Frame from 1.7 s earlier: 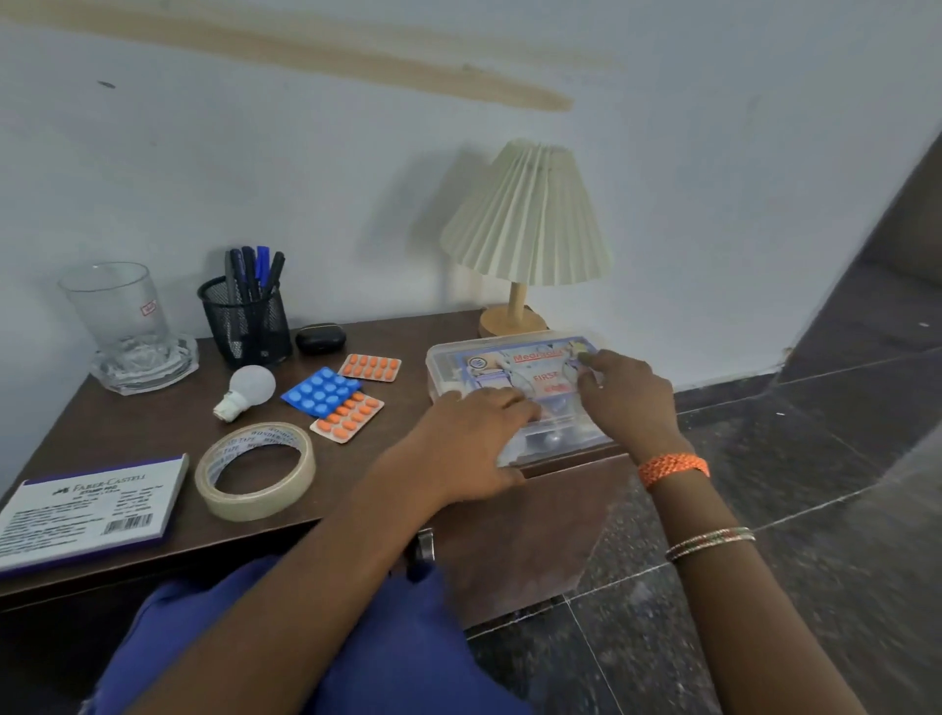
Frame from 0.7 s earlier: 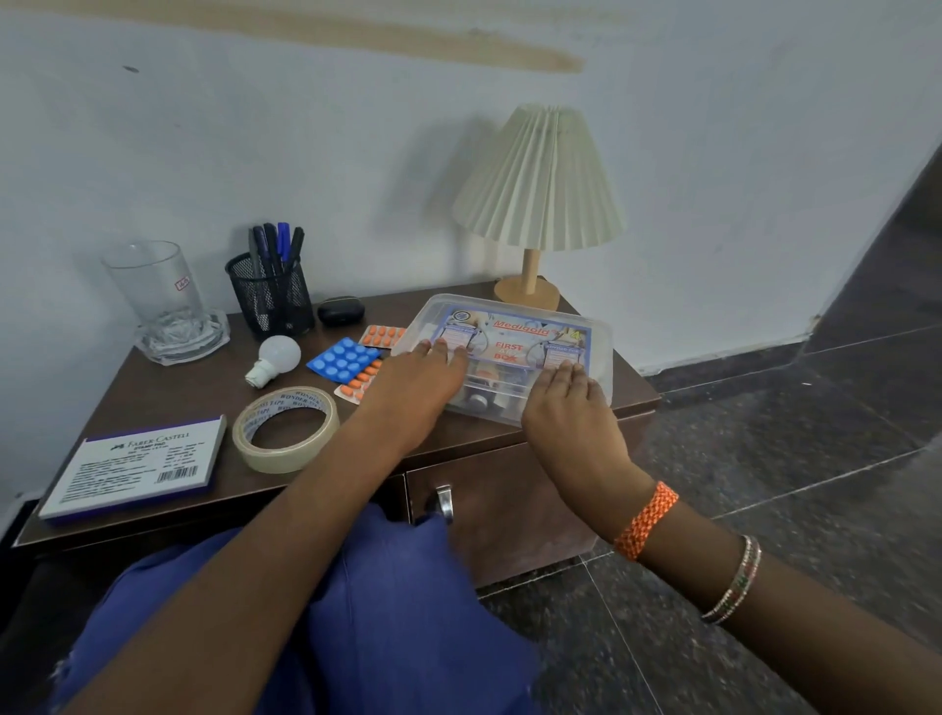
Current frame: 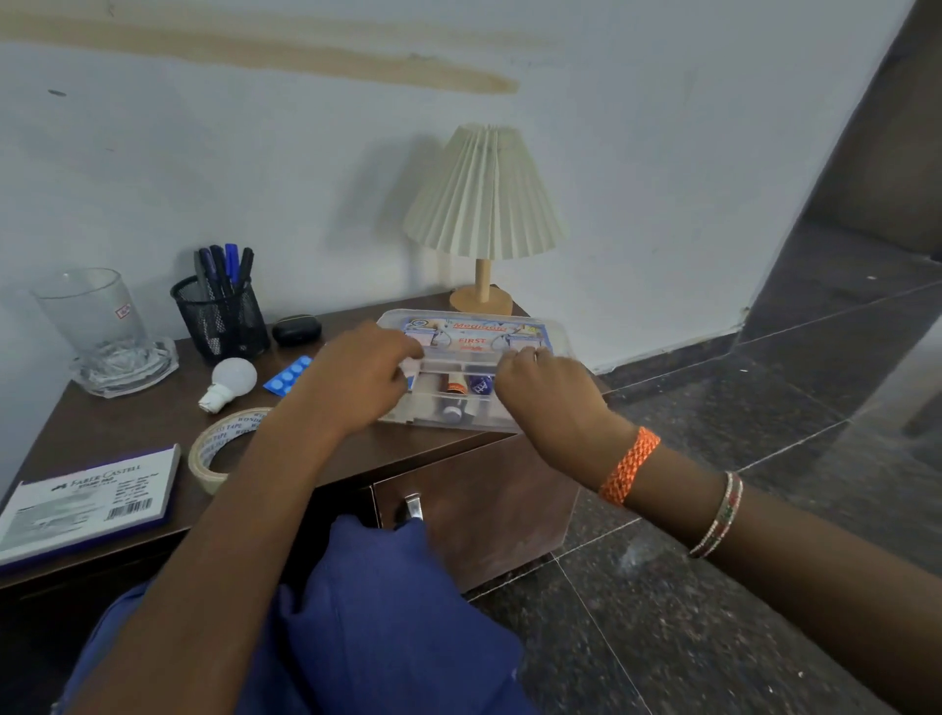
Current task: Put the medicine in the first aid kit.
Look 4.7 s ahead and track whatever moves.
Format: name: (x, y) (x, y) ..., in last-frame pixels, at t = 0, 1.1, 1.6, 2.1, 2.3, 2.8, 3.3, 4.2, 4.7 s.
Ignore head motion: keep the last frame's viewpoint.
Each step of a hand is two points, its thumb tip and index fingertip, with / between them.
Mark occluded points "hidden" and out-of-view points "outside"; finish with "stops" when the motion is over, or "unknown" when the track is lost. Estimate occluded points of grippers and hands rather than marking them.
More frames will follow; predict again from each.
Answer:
blue pill blister pack: (290, 376) (290, 376) (290, 376) (290, 376) (290, 376) (290, 376) (296, 371) (298, 324) (394, 310)
left hand: (398, 368)/(422, 344) (421, 376)/(440, 394) (401, 360)/(421, 369) (274, 299)/(294, 293) (223, 327)/(242, 318) (236, 348)/(243, 341) (277, 357)/(269, 325) (286, 312)/(281, 304) (385, 312)/(373, 312)
right hand: (526, 379)/(514, 345) (528, 243)/(526, 230) (504, 239)/(505, 192) (377, 275)/(349, 274) (320, 322)/(305, 325) (305, 380)/(306, 358) (300, 374)/(290, 341) (290, 289)/(286, 262) (421, 304)/(427, 293)

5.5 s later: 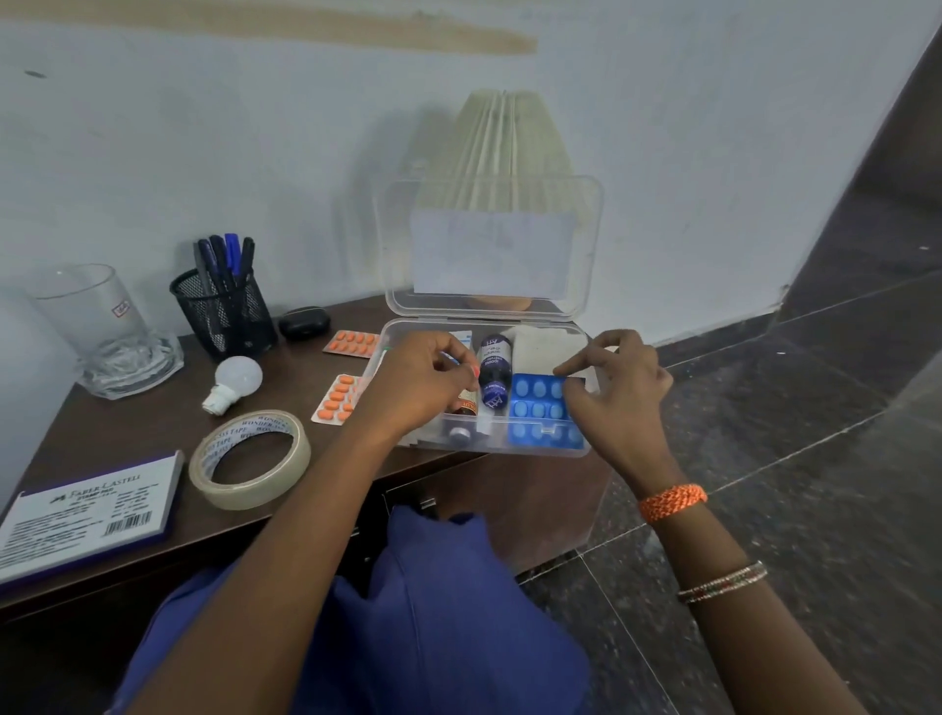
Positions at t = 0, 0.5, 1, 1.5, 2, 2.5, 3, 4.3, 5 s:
blue pill blister pack: (545, 411) (535, 392) stops
orange pill blister pack: (353, 343) (353, 343) (346, 346) (341, 348) (277, 273) (322, 296) (527, 381) (531, 424) (531, 424)
left hand: (469, 369)/(477, 372) (342, 327)/(349, 315) (239, 360)/(254, 343) (229, 351)/(250, 336) (278, 310)/(281, 308) (303, 279)/(309, 276) (459, 354)/(472, 339) (308, 360)/(344, 352) (254, 380)/(282, 372)
right hand: (568, 376)/(553, 368) (391, 291)/(394, 224) (334, 345)/(335, 342) (330, 351)/(334, 327) (277, 266)/(297, 253) (373, 273)/(393, 226) (548, 355)/(542, 349) (428, 325)/(428, 330) (340, 411)/(345, 375)

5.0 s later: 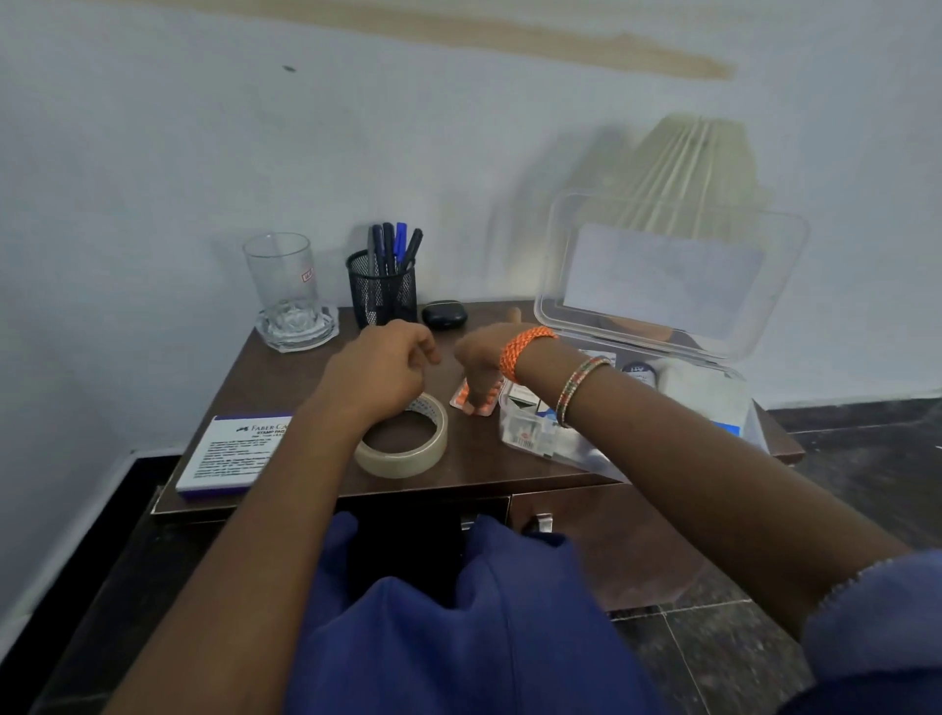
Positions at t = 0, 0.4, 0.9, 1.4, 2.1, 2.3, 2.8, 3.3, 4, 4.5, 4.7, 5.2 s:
clear plastic first aid box: (636, 405) (636, 405) (636, 405) (636, 405) (636, 405) (636, 405) (636, 405) (636, 405) (641, 407) (634, 404) (638, 404) (632, 380)
orange pill blister pack: (474, 397) (477, 398) (470, 320) (503, 343) (634, 382) (693, 391) (693, 440) (699, 403) stops
left hand: (414, 361)/(441, 359) (422, 359)/(445, 358) (442, 339)/(425, 323) (477, 310)/(477, 275) (611, 383)/(621, 362) (658, 375)/(672, 345) (649, 393)/(675, 404) (650, 373)/(671, 382) (661, 340)/(673, 322) (637, 447)/(655, 419) (636, 431)/(645, 411) (592, 400)/(597, 368)
right hand: (472, 406)/(478, 373) (474, 404)/(473, 349) (464, 308)/(482, 293) (503, 352)/(511, 327) (676, 365)/(677, 346) (738, 372)/(733, 373) (736, 405)/(728, 407) (774, 319)/(797, 306) (798, 367)/(788, 344) (782, 439)/(758, 417) (729, 450)/(734, 415) (712, 429)/(715, 376)

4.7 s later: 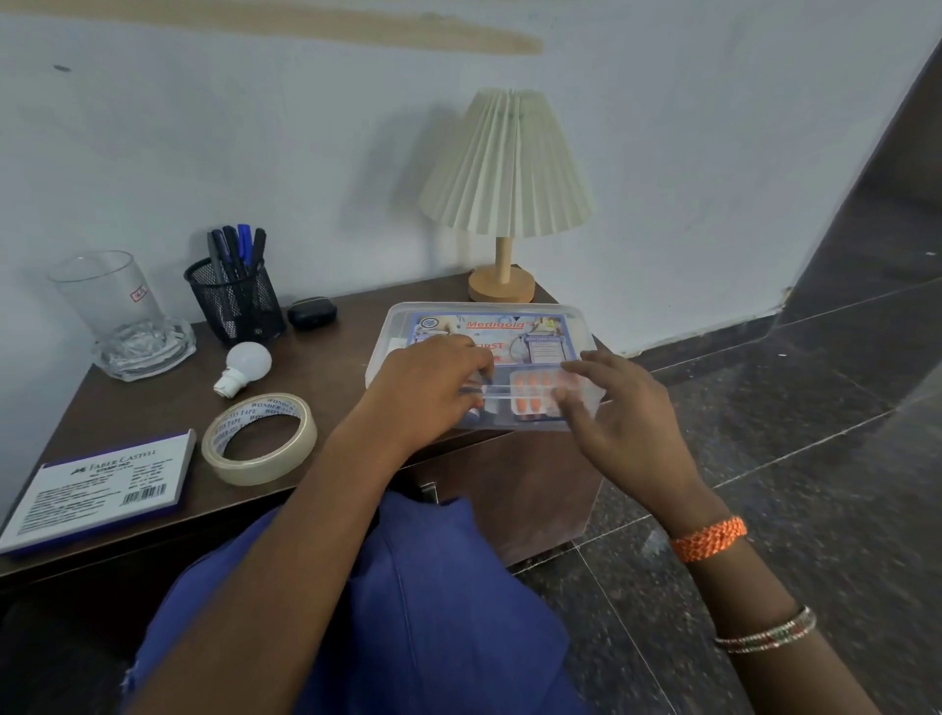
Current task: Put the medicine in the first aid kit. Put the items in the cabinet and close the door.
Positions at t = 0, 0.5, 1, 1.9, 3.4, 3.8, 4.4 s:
clear plastic first aid box: (489, 364) (487, 344) stops
brown cabinet door with metal handle: (512, 494) (512, 494) (512, 494) (512, 494) (527, 505) (531, 531) (579, 569)
left hand: (483, 389)/(490, 369) (445, 368)/(449, 338) (438, 371)/(448, 346) (431, 392)/(438, 361) (435, 488)/(424, 469) (434, 466)/(442, 501) (574, 533)/(589, 522)
right hand: (560, 389)/(565, 358) (558, 374)/(556, 326) (560, 367)/(558, 320) (564, 353)/(556, 321) (469, 467)/(437, 493) (512, 446)/(565, 471) (579, 471)/(602, 459)

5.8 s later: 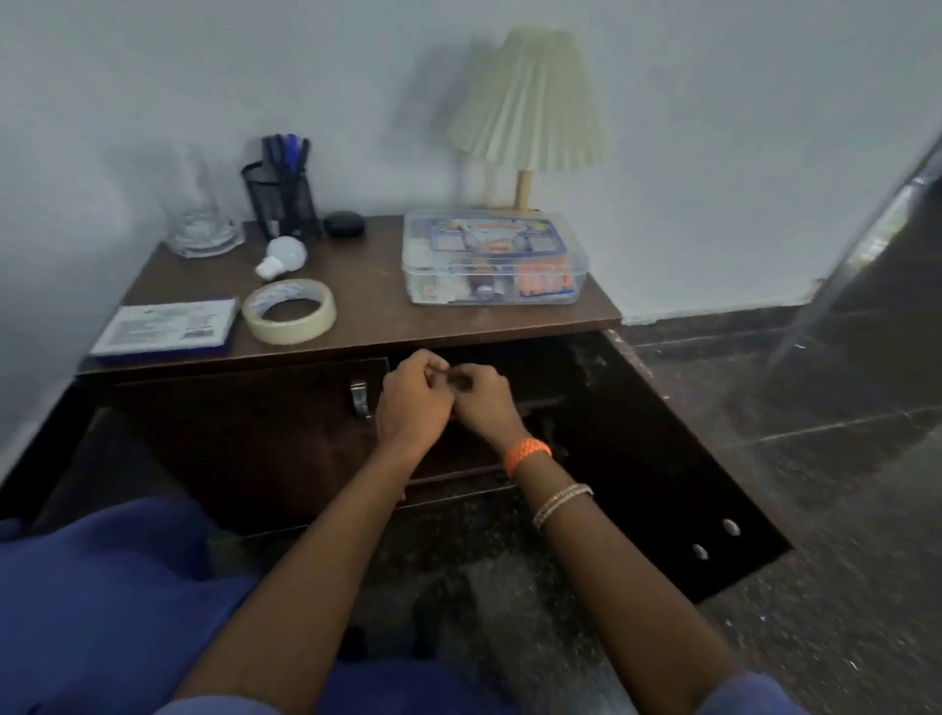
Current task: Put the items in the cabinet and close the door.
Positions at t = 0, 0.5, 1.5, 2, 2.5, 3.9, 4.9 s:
clear plastic first aid box: (493, 257) (493, 257) (493, 257) (493, 257) (493, 257) (490, 256) (498, 420)
brown cabinet door with metal handle: (250, 442) (278, 462) (189, 571) (107, 592) (82, 608) (93, 494) (93, 494)
left hand: (433, 375)/(450, 367) (240, 469)/(232, 462) (186, 544)/(113, 464) outside outside (423, 258)/(425, 268) (411, 427)/(418, 439)
right hand: (447, 388)/(439, 381) (363, 411)/(358, 410) (201, 545)/(176, 564) (47, 512)/outside (109, 452)/(54, 394) (576, 262)/(558, 272) (603, 437)/(597, 417)

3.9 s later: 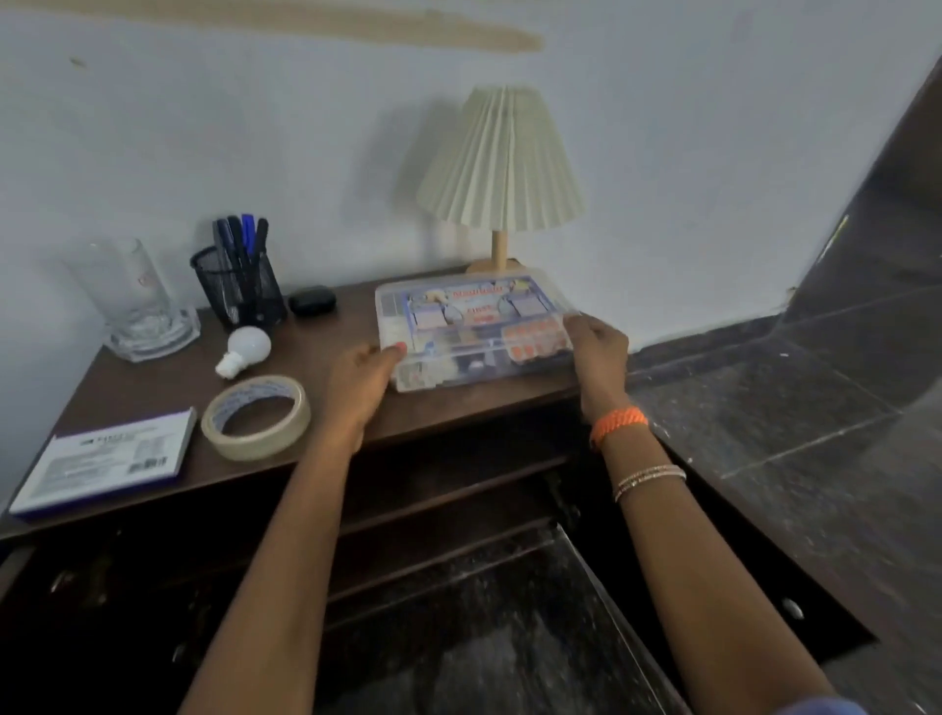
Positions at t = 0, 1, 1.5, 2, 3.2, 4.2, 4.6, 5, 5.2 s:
clear plastic first aid box: (477, 327) (512, 514) (491, 494) (476, 459) (478, 443) (499, 441) stops
left hand: (404, 340)/(406, 348) (413, 547)/(421, 548) (408, 526)/(407, 506) (431, 513)/(397, 462) (434, 530)/(423, 457) (460, 447)/(463, 445) (262, 370)/(284, 376) outside outside
right hand: (569, 321)/(552, 334) (633, 522)/(623, 499) (578, 510)/(573, 487) (547, 458)/(577, 435) (502, 476)/(489, 440) (470, 490)/(467, 455) (344, 457)/(329, 466) (83, 487)/(97, 396) (83, 521)/(107, 409)

